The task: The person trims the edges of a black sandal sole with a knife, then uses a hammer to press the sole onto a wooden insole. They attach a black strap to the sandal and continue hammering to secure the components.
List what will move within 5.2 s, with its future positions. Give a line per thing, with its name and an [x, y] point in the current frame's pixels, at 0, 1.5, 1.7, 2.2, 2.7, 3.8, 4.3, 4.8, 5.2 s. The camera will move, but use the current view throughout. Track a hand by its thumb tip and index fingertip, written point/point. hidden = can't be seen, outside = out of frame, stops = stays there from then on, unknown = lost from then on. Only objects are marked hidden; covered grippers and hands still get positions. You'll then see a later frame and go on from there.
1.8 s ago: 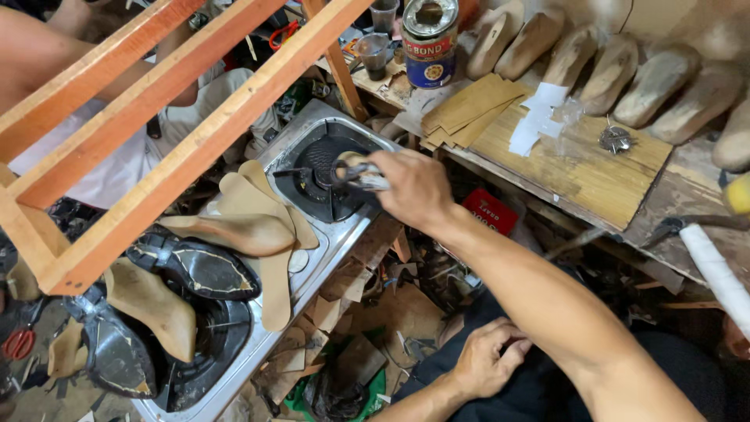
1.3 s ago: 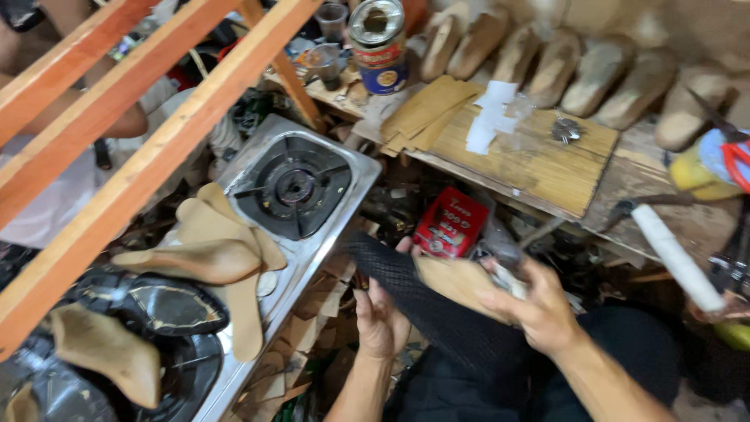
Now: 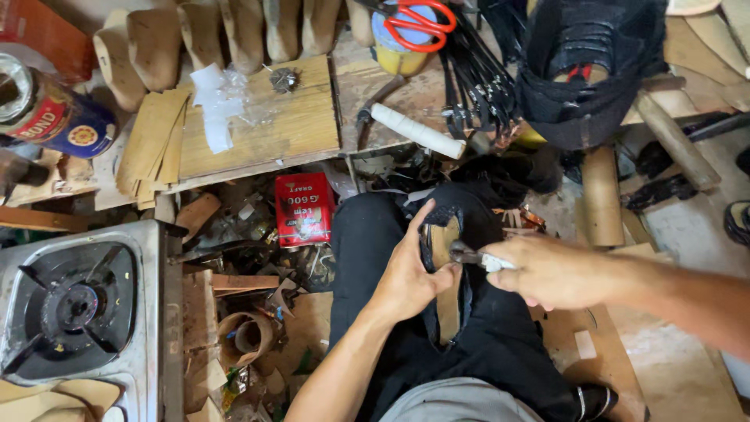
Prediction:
black mesh shoe on a last with tan insole: [445, 279] [383, 235] [391, 235] [403, 232] [403, 232] [415, 225] [447, 235] [464, 245] [473, 251]
pincers with white-wrapped handles: [484, 260] [281, 22] [282, 34] [316, 78] [344, 117] [473, 208] [479, 202] [489, 215] [503, 234]
left hand: [454, 272]/[431, 203] [376, 215]/[376, 183] [387, 214]/[384, 183] [295, 157]/[276, 137] [304, 107]/[310, 111] [420, 202]/[391, 177] [455, 210]/[443, 181] [474, 217]/[460, 181] [471, 209]/[468, 182]
right hand: [498, 277]/[502, 281] [289, 31]/[264, 9] [290, 31]/[278, 19] [321, 87]/[300, 77] [348, 128]/[336, 124] [468, 222]/[463, 215] [490, 219]/[464, 185] [506, 227]/[481, 191] [504, 245]/[495, 208]

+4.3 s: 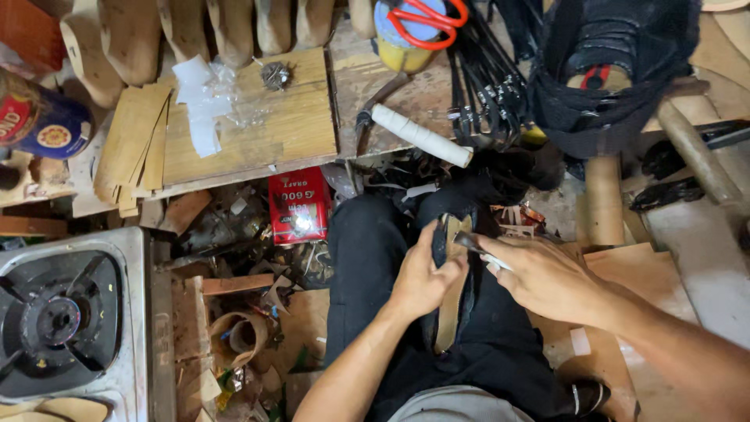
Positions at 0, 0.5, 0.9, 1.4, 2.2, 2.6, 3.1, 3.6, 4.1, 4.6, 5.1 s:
black mesh shoe on a last with tan insole: [450, 285] [468, 298] [478, 305] [488, 306] [489, 298] [476, 291] [482, 292] [476, 288] [477, 284] [484, 288] [486, 295]
pincers with white-wrapped handles: [486, 256] [492, 266] [503, 284] [511, 261] [516, 257] [501, 265] [511, 253] [514, 259] [501, 263] [510, 265] [518, 268]
left hand: [460, 261]/[447, 222] [480, 270]/[465, 224] [477, 261]/[474, 225] [495, 270]/[478, 224] [497, 257]/[488, 215] [477, 234]/[478, 208] [489, 254]/[480, 210] [477, 241]/[474, 204] [479, 223]/[490, 198] [491, 229]/[495, 205] [497, 239]/[494, 213]
right hand: [498, 276]/[470, 234] [514, 282]/[489, 240] [511, 300]/[503, 257] [552, 276]/[516, 239] [553, 277]/[525, 238] [512, 279]/[506, 236] [545, 275]/[520, 228] [518, 277]/[506, 239] [506, 274]/[508, 227] [525, 280]/[527, 234] [523, 283]/[519, 247]

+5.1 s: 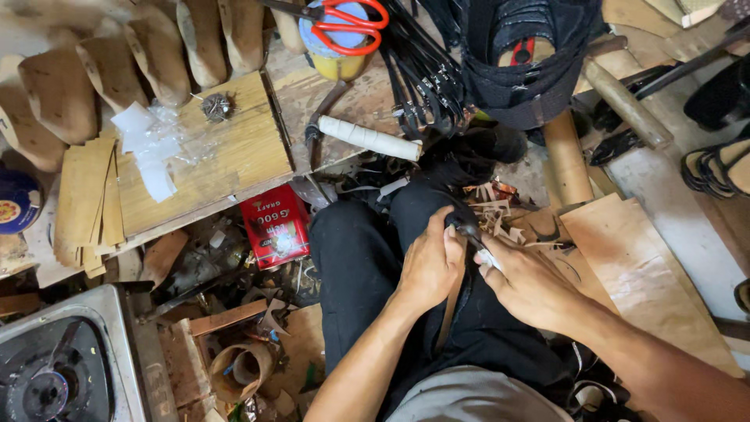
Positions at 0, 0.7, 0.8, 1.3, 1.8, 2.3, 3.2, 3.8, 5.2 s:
black mesh shoe on a last with tan insole: [454, 285] [456, 293] [458, 286] [445, 288] [408, 286] [416, 280] [417, 271] [418, 289] [422, 291]
pincers with white-wrapped handles: [484, 252] [489, 262] [485, 263] [480, 267] [482, 347] [486, 348] stops
hammer with white-wrapped handle: [362, 137] [362, 137] [362, 137] [362, 137] [362, 137] [361, 133] [546, 224] [450, 244] [379, 140]
left hand: [453, 232]/[448, 207] [459, 241]/[454, 211] [452, 236]/[454, 215] [435, 233]/[438, 218] [371, 226]/[382, 217] [390, 211]/[404, 207] [363, 198]/[414, 198] [354, 205]/[410, 198] [419, 248]/[408, 218]
right hand: [485, 267]/[476, 234] [497, 283]/[493, 237] [492, 282]/[489, 239] [476, 280]/[469, 251] [469, 343]/[468, 319] [355, 146]/[337, 115] [481, 237]/[474, 208] [448, 269]/[444, 246] [481, 357]/[473, 330]

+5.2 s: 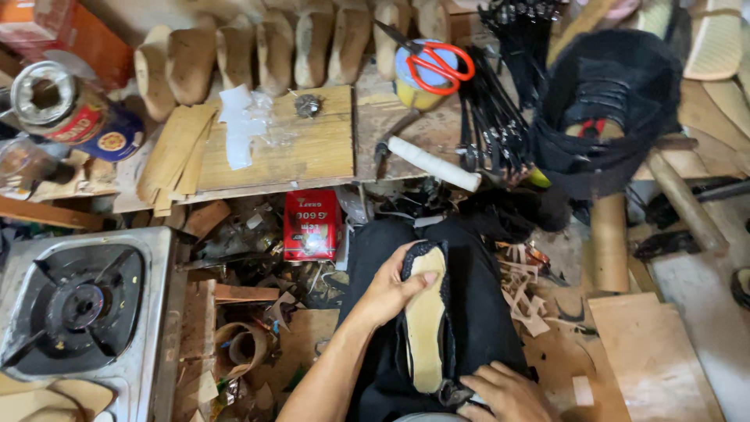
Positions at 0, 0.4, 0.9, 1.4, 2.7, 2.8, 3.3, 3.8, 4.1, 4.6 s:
black mesh shoe on a last with tan insole: [425, 314] [430, 331] [442, 356] [487, 397] [435, 314] [437, 317] [462, 353] [463, 357] [469, 362] [447, 354]
pincers with white-wrapped handles: [471, 400] [520, 373] [503, 374] [553, 413] [464, 313] [469, 328] [500, 348] [497, 363] [521, 368] [482, 358]
left hand: [433, 274]/[431, 245] [441, 307]/[438, 264] [452, 346]/[445, 298] [491, 403]/[494, 353] [419, 295]/[429, 268] [427, 307]/[433, 276] [469, 365]/[456, 304] [461, 348]/[451, 304] [483, 372]/[464, 313] [445, 347]/[440, 307]
right hand: [465, 400]/[464, 372] [538, 379]/[524, 371] [495, 391]/[479, 382] outside [475, 329]/[458, 288] [475, 344]/[464, 307] [536, 385]/[494, 323] [493, 379]/[482, 351] [546, 403]/[502, 337] [474, 376]/[465, 329]

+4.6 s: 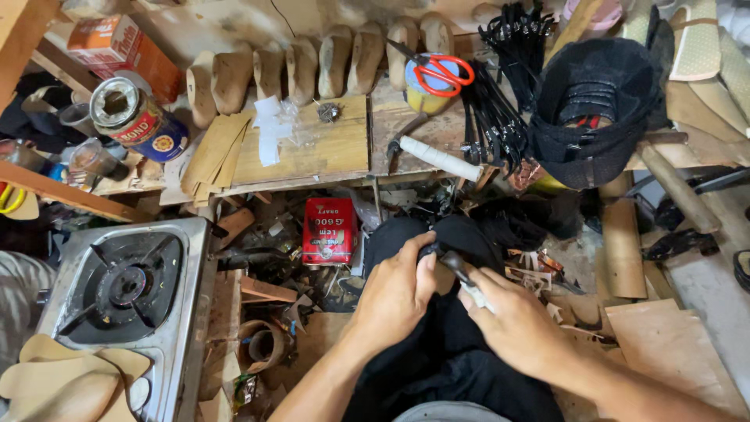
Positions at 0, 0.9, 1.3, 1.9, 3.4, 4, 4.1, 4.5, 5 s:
black mesh shoe on a last with tan insole: [436, 267] [429, 278] [427, 286] [431, 290] [423, 283] [422, 274] [423, 273] [422, 278] [420, 269]
pincers with white-wrapped handles: [471, 288] [462, 305] [458, 303] [457, 312] [446, 328] [449, 316] [449, 316] [443, 328] [445, 317]
left hand: [433, 258]/[431, 232] [420, 276]/[420, 241] [417, 292]/[419, 248] [418, 289]/[422, 257] [403, 290]/[405, 259] [404, 291]/[407, 259] [404, 288]/[409, 258] [400, 295]/[402, 263] [405, 295]/[404, 263]
right hand: [463, 300]/[456, 262] [457, 317]/[443, 283] [463, 318]/[446, 269] [467, 333]/[448, 282] [441, 342]/[432, 326] [438, 321]/[438, 317] [442, 327]/[445, 322] [437, 340]/[437, 342] [438, 320]/[444, 331]

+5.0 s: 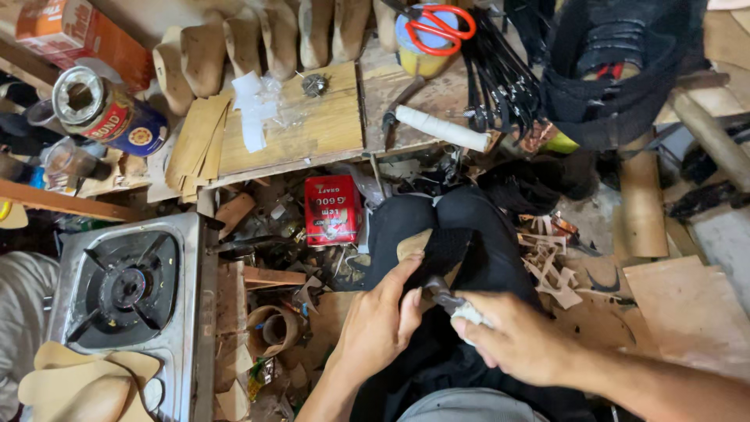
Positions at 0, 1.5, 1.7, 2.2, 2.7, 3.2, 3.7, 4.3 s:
black mesh shoe on a last with tan insole: [432, 264] [403, 266] [401, 283] [439, 249] [437, 246] [444, 251] stops
pincers with white-wrapped handles: [463, 311] [440, 326] [471, 322] [465, 332] stops
hammer with white-wrapped handle: [434, 127] [434, 127] [434, 127] [431, 119] [509, 266] [603, 295] [685, 294] [507, 233]
left hand: [417, 294]/[415, 258] [364, 258]/[376, 239] [393, 237]/[409, 229] [454, 184]/[455, 184] [450, 183]/[453, 185] [453, 188]/[456, 188] [414, 161]/[454, 182] [423, 161]/[458, 184]
right hand: [456, 319]/[463, 329] [434, 333]/[447, 329] [462, 325]/[460, 308] [420, 117]/[417, 94] [500, 265]/[504, 253] [522, 255]/[513, 255] [500, 239]/[513, 225] [492, 239]/[503, 222]

